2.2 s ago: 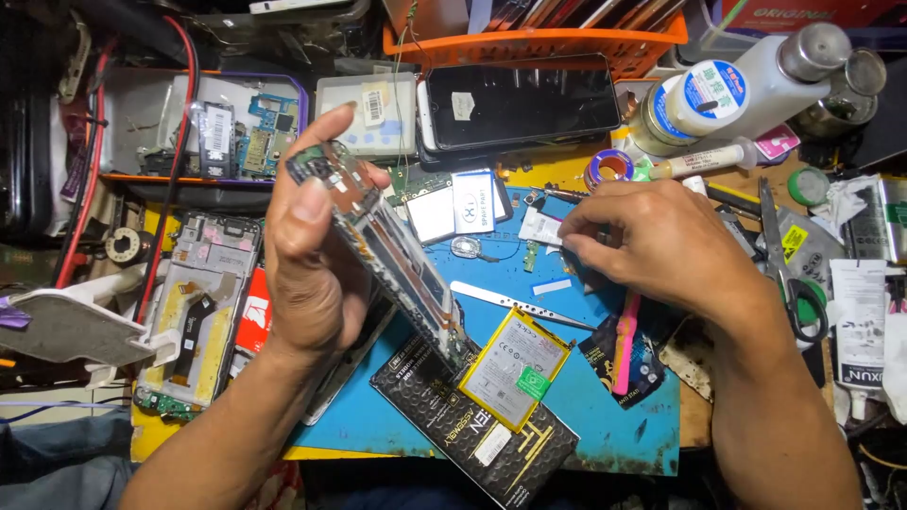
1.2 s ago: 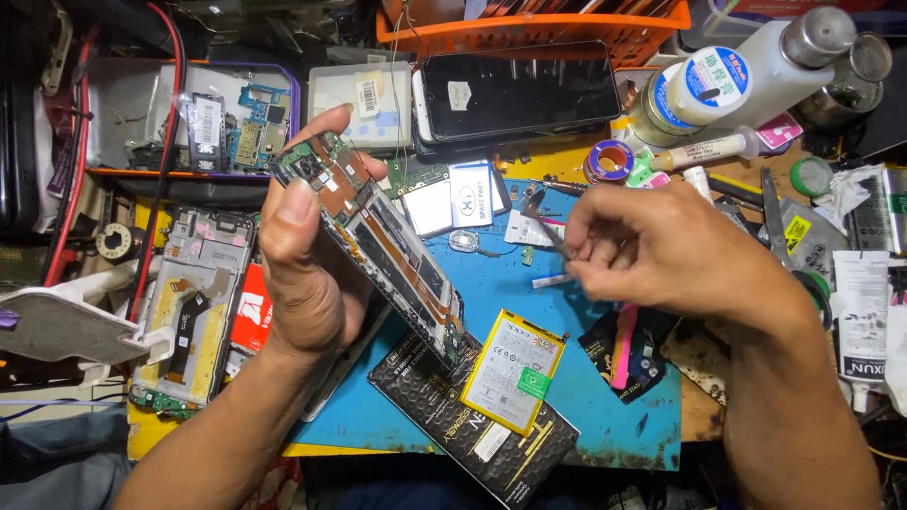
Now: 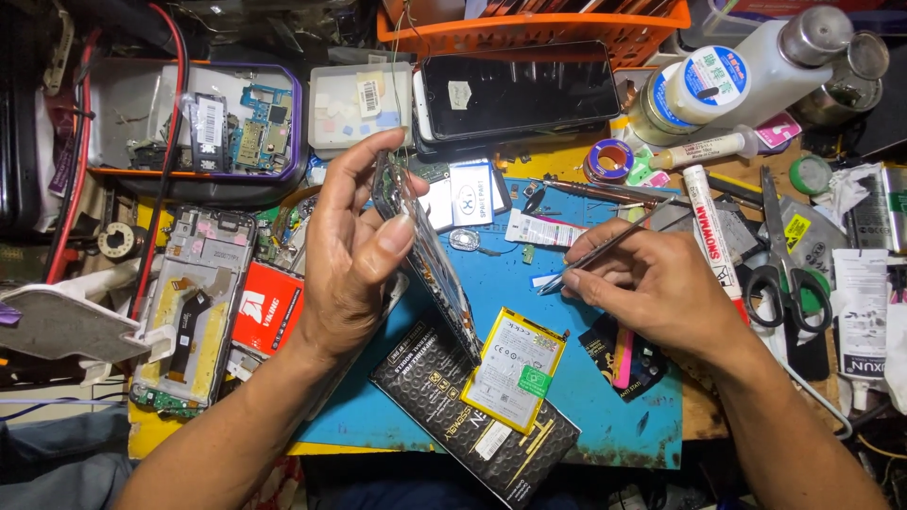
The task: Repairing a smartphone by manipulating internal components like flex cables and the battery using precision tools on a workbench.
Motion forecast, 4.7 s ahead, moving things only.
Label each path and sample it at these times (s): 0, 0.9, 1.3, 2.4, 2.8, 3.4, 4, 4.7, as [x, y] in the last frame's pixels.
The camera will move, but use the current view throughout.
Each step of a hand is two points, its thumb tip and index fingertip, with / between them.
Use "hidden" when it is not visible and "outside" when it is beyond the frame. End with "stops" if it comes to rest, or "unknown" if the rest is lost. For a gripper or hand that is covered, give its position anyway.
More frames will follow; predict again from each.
opened smartphone with exposed flex cables: [428, 258] [433, 267] [423, 298] [431, 302] [431, 300] [444, 277] stops
metal tweezers: [607, 246] [661, 237] [626, 187] [591, 204] [600, 190] [565, 223] [566, 228] [550, 220]
left hand: [401, 226]/[396, 138] [421, 234]/[404, 133] [383, 206]/[441, 182] [389, 207]/[456, 192] [395, 204]/[452, 190] [419, 215]/[432, 177] [418, 212]/[427, 176] [428, 221]/[426, 174]
right hand: [567, 284]/[569, 264] [593, 269]/[601, 248] [543, 219]/[558, 197] [513, 232]/[522, 208] [528, 217]/[540, 199] [514, 247]/[517, 229] [518, 251]/[522, 232] [513, 236]/[512, 233]

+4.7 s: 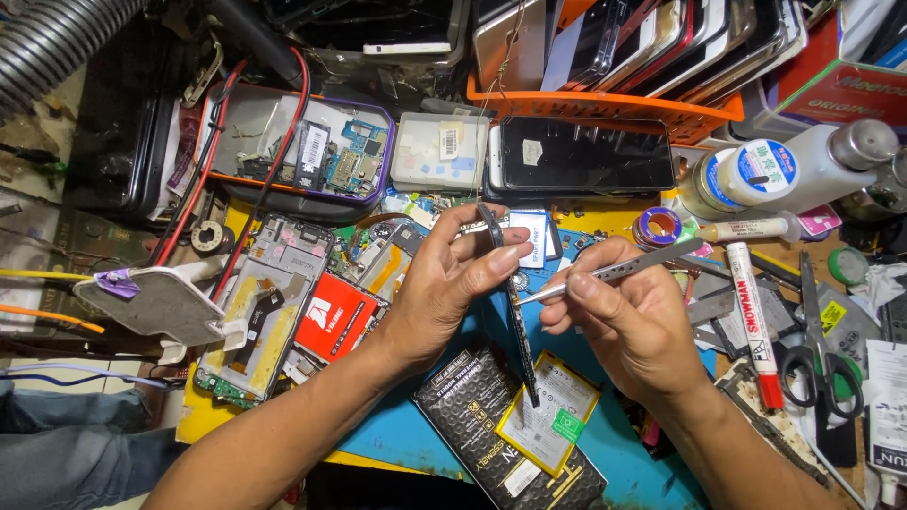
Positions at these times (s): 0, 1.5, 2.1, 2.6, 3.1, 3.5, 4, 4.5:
opened smartphone with exposed flex cables: [513, 307] [513, 319] [514, 326] [513, 334] [513, 336] [508, 334] [502, 331] [503, 328]
metal tweezers: [612, 272] [650, 266] [596, 299] [577, 286] [583, 275] [592, 279] [666, 244] [676, 247]
left hand: [510, 258]/[504, 215] [508, 263]/[517, 225] [507, 260]/[519, 227] [522, 272]/[533, 241] [522, 274]/[531, 245] [512, 270]/[530, 241] [500, 247]/[522, 235] [495, 249]/[521, 228]
right hand: [576, 282]/[574, 279] [579, 264]/[593, 247] [610, 284]/[563, 255] [552, 270]/[548, 263] [563, 274]/[559, 267] [549, 275]/[558, 269] [628, 226]/[589, 230] [608, 244]/[628, 234]

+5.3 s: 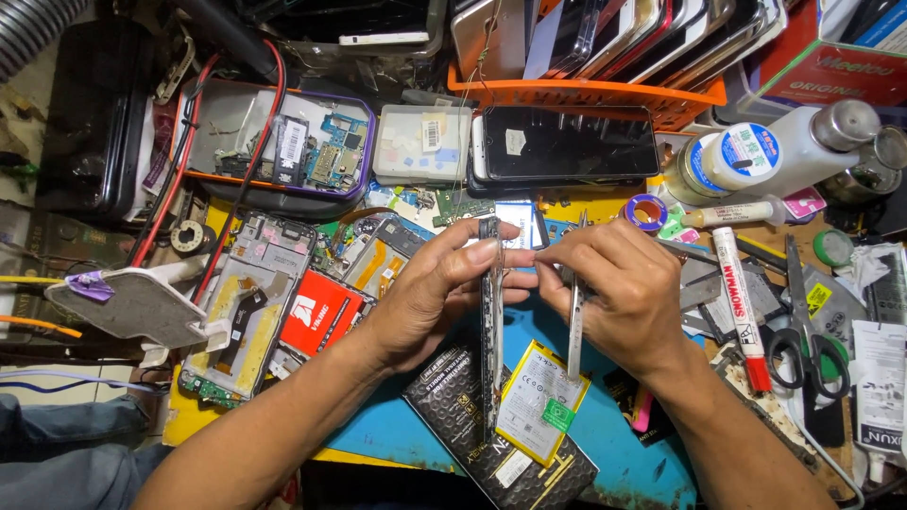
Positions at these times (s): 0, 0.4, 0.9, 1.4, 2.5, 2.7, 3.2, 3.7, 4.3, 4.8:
opened smartphone with exposed flex cables: [490, 329] [466, 344] [455, 358] [455, 364] [456, 365] [458, 365] [468, 359] [467, 354] [478, 343] [493, 316]
metal tweezers: [577, 302] [589, 338] [561, 360] [554, 370] [569, 378] [571, 372] [575, 367] [556, 364] [559, 369] [592, 365]
left hand: [494, 250]/[515, 233] [508, 254]/[540, 274] [534, 289]/[545, 306] [537, 291]/[540, 308] [535, 289]/[540, 302] [533, 286]/[541, 299] [532, 281]/[539, 287] [531, 273]/[536, 297] [506, 254]/[517, 237] [499, 267]/[480, 201]
right hand: [537, 255]/[545, 258] [541, 304]/[549, 291] [513, 340]/[510, 327] [515, 345]/[510, 332] [527, 344]/[507, 323] [517, 342]/[509, 322] [515, 331]/[517, 317] [519, 336]/[506, 320] [516, 324]/[502, 305] [518, 325]/[510, 322]

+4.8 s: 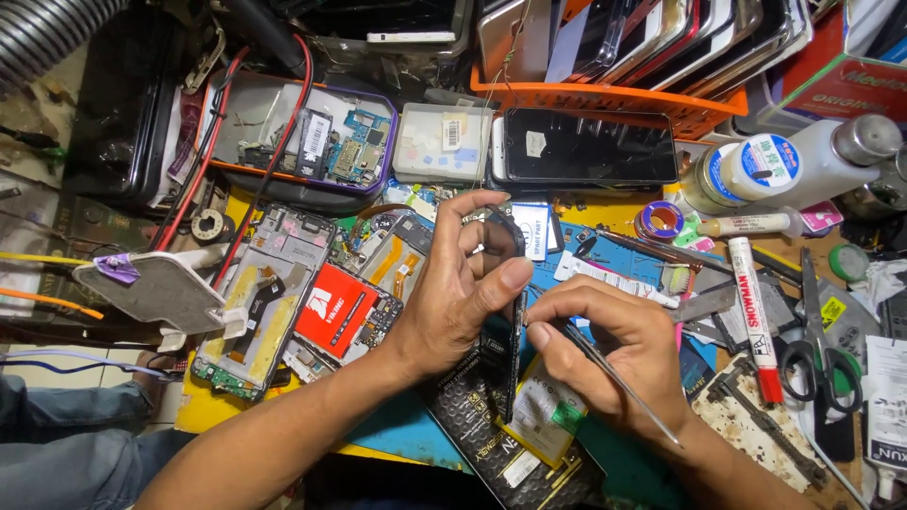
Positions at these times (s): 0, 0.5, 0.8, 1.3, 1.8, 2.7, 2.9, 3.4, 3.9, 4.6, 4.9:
opened smartphone with exposed flex cables: [510, 319] [514, 321] [514, 322] [514, 321] [517, 320] [519, 321] [520, 321] [521, 322] [521, 329] [523, 334] [522, 336]
metal tweezers: [609, 371] [616, 361] [619, 363] [621, 359] [631, 338] [639, 334] [644, 334] stops
left hand: [520, 270]/[501, 204] [534, 286]/[505, 204] [537, 291]/[505, 209] [538, 294]/[503, 210] [530, 276]/[499, 205] [537, 285]/[503, 207] [537, 284]/[503, 207] [544, 296]/[508, 210] [533, 270]/[521, 211] [544, 276]/[528, 219] [557, 296]/[531, 226]
right hand: [536, 328]/[527, 325] [544, 326]/[543, 339] [545, 329]/[544, 341] [539, 332]/[543, 339] [540, 323]/[537, 323] [540, 327]/[543, 332] [545, 327]/[544, 332] [538, 339]/[547, 332] [531, 335]/[537, 324] [542, 326]/[553, 327] [545, 332]/[557, 336]

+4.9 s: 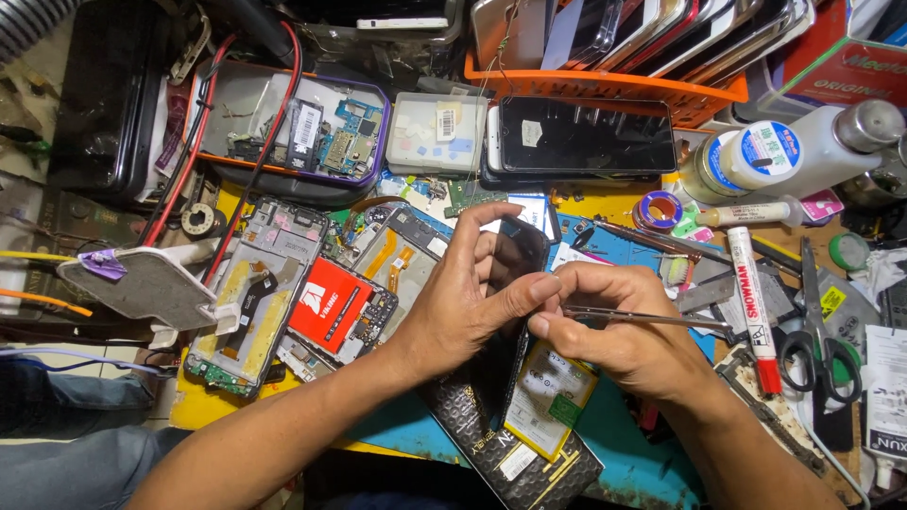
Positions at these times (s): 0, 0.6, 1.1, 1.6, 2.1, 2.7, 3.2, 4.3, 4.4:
opened smartphone with exposed flex cables: [512, 326] [530, 314] [533, 312] [525, 325] [523, 339] [531, 315] [528, 292] stops
metal tweezers: [638, 317] [650, 294] [667, 308] [621, 346] [610, 353] [616, 338] [646, 328] [655, 334] [655, 330]
left hand: [546, 285]/[521, 215] [561, 336]/[524, 185] [544, 333]/[539, 200] [540, 330]/[552, 217] [536, 342]/[559, 241] [547, 349]/[543, 183] [558, 337]/[521, 158] [567, 344]/[526, 159] [561, 333]/[515, 155]
right hand: [535, 321]/[547, 325] [557, 298]/[565, 301] [556, 296]/[548, 297] [573, 319]/[555, 294] [562, 321]/[548, 306] [568, 292]/[564, 282] [555, 300]/[549, 302] [553, 309]/[556, 317] [553, 302]/[554, 314]

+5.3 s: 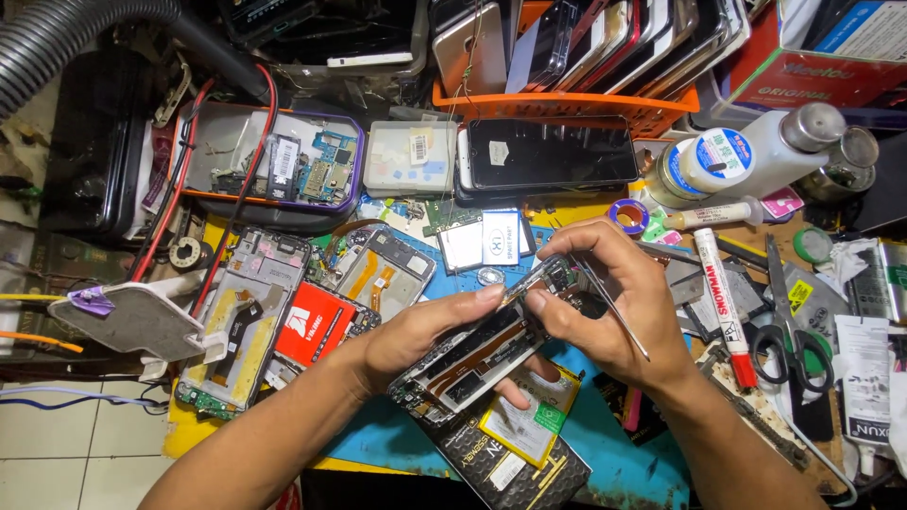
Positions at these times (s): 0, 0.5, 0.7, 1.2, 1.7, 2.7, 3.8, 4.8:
opened smartphone with exposed flex cables: [482, 347] [481, 337] [491, 336] [479, 298] [489, 309] [483, 302] [483, 296] [492, 322]
metal tweezers: [609, 300] [631, 287] [634, 290] [606, 298] [563, 320] [568, 313] [585, 301] [601, 299]
left hand: [497, 288]/[546, 340] [484, 281]/[549, 298] [504, 330]/[550, 317] [438, 225]/[530, 248] [460, 242]/[513, 252] [453, 245]/[514, 261] [444, 235]/[532, 253] [513, 288]/[524, 320]
right hand: [537, 294]/[545, 255] [552, 271]/[550, 258] [547, 279]/[550, 260] [561, 253]/[560, 224] [510, 280]/[510, 257] [521, 272]/[514, 256] [541, 269]/[532, 252] [538, 269]/[537, 254]

